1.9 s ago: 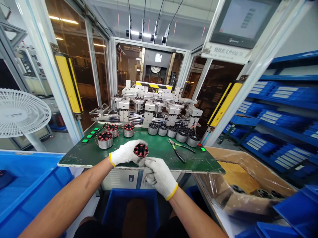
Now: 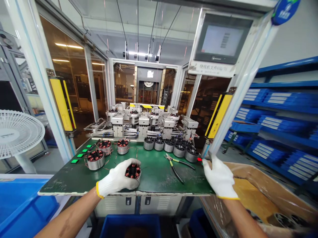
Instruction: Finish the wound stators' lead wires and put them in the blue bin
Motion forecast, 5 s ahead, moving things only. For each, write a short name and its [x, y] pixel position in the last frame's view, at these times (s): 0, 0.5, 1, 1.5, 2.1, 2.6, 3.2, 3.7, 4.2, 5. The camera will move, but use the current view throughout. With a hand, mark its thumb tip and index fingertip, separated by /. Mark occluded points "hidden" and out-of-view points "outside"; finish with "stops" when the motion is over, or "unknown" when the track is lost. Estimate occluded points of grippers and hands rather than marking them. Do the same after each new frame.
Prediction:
copper-wound stator: [132, 175] [132, 173] [137, 169] [140, 174] [142, 166] hidden hidden [136, 165] [130, 176] [127, 179]
cutting pliers with green and black handles: [176, 165] [172, 176] [172, 114] [163, 114] [142, 107] [123, 105] [116, 104] [145, 122] [147, 164] [152, 164]
left hand: [135, 182]/[138, 166] [134, 180]/[139, 166] [136, 175]/[141, 163] [144, 176]/[146, 174] [142, 170]/[145, 167] [142, 164]/[146, 162] [143, 167]/[149, 164] [135, 178]/[141, 161] [136, 181]/[138, 167] [131, 183]/[127, 161]
right hand: [200, 162]/[201, 153] [175, 188]/[173, 168] [177, 121]/[170, 112] [169, 115]/[164, 111] [146, 110]/[141, 107] [126, 108]/[123, 102] [119, 109]/[117, 106] [150, 127]/[141, 120] [148, 172]/[154, 163] [202, 167]/[208, 160]

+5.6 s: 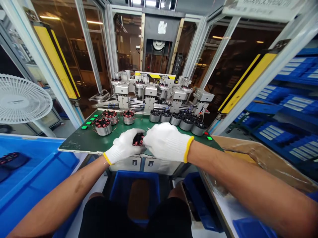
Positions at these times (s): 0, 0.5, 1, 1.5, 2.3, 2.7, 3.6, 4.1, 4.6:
copper-wound stator: [139, 141] [138, 142] [138, 142] [138, 142] [136, 143] [138, 142] [141, 141] [136, 149] [139, 137]
left hand: [143, 148]/[143, 133] [142, 147]/[145, 135] [141, 144]/[145, 134] [140, 145]/[145, 134] [140, 146]/[144, 138] [142, 148]/[148, 139] [137, 145]/[144, 145] unknown
right hand: [152, 146]/[152, 146] [147, 138]/[152, 139] [154, 145]/[150, 137] [152, 135]/[148, 134] [145, 148]/[140, 137] [151, 148]/[149, 147] [151, 148]/[150, 147] [146, 156]/[146, 154] [147, 152]/[146, 150]

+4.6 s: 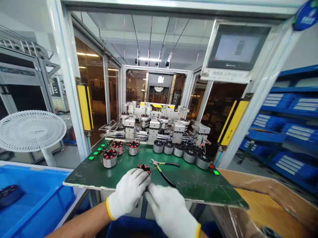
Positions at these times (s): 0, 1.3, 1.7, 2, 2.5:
copper-wound stator: [144, 173] [145, 179] [142, 177] [141, 179] [141, 180]
left hand: [146, 187]/[151, 180] [149, 185]/[150, 171] [144, 185]/[146, 166] stops
right hand: [151, 191]/[149, 187] [159, 183]/[159, 184] [135, 206]/[134, 187] [150, 181]/[151, 178] [153, 181]/[151, 182]

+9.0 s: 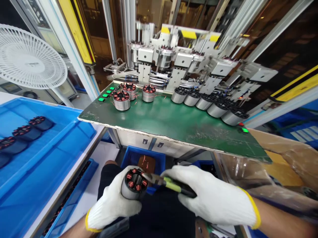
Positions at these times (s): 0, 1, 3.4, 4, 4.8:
copper-wound stator: [135, 184] [135, 192] hidden hidden hidden
copper-wound stator: [122, 100] [122, 100] [122, 100] [125, 102] [155, 116]
cutting pliers with green and black handles: [170, 183] [168, 174] [182, 115] [199, 116] hidden
left hand: [131, 202]/[135, 172] [134, 210]/[135, 176] [39, 116]/[14, 101] [132, 107]/[124, 106] [161, 122]/[154, 121]
right hand: [188, 196]/[166, 179] [185, 189]/[163, 167] [185, 120]/[187, 113] [195, 119]/[197, 111] [179, 111]/[174, 104]

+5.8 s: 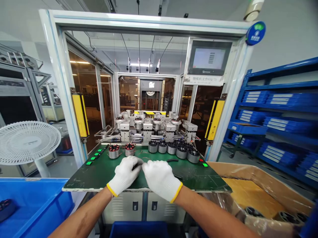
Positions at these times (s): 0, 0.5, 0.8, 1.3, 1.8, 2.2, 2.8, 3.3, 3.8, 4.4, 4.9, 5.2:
left hand: [140, 166]/[142, 166] [140, 166]/[141, 166] [140, 167]/[143, 166] [142, 166]/[143, 166] [128, 185]/[138, 167] [140, 166]/[140, 154] [133, 165]/[138, 163] [133, 164]/[134, 163] [133, 163]/[134, 161] [116, 161]/[113, 167] [126, 171]/[140, 160] [132, 179]/[141, 164]
right hand: [150, 172]/[149, 172] [145, 160]/[147, 162] [141, 169]/[145, 170] [152, 163]/[151, 167] [164, 156]/[158, 163] [149, 163]/[149, 161] [157, 164]/[155, 159] [160, 148]/[161, 141] [145, 171]/[143, 169] [145, 170]/[144, 169] [128, 188]/[124, 182] [137, 185]/[134, 184]

